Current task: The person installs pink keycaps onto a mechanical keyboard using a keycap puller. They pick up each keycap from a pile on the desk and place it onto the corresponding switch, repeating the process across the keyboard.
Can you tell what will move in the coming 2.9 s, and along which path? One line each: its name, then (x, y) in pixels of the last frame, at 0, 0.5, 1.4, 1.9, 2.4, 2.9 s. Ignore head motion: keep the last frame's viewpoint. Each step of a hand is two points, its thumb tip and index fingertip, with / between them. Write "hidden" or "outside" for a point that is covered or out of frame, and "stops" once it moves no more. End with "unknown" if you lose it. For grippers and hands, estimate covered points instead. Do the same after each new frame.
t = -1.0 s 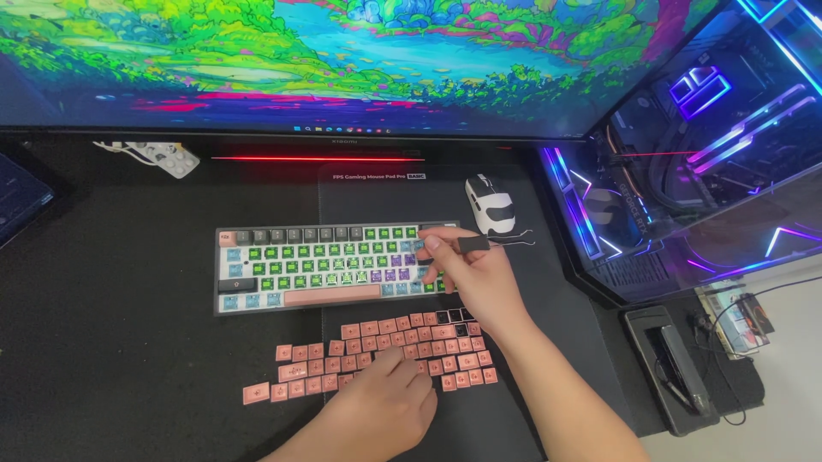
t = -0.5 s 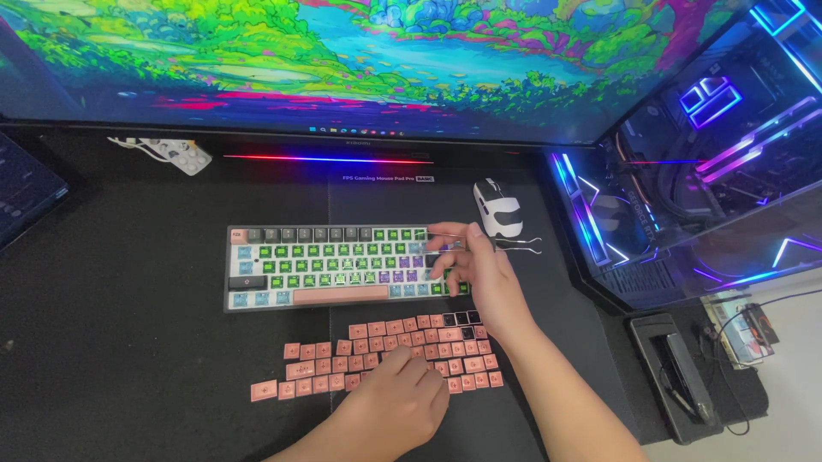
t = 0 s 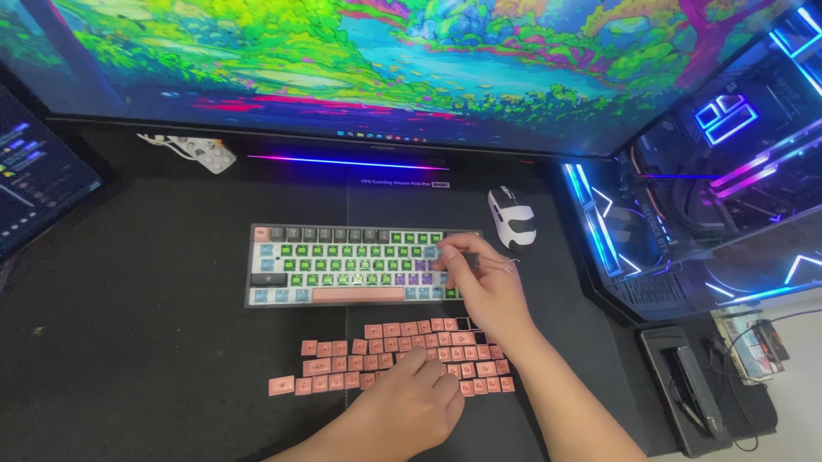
black wire keycap puller: (478, 262) (469, 255) (453, 244) (470, 255) (475, 258) (462, 267)
pink keycap: hidden hidden (403, 276) (417, 280) (421, 284) hidden
left hand: (449, 390)/(436, 402) (448, 395)/(439, 402) (396, 281)/(386, 252) (397, 310)/(425, 291) (417, 305)/(419, 296) (426, 315)/(432, 295)
right hand: (448, 250)/(437, 253) (392, 229)/(392, 237) (424, 241)/(402, 256) (433, 253)/(420, 278) (436, 254)/(424, 280) (428, 273)/(410, 279)

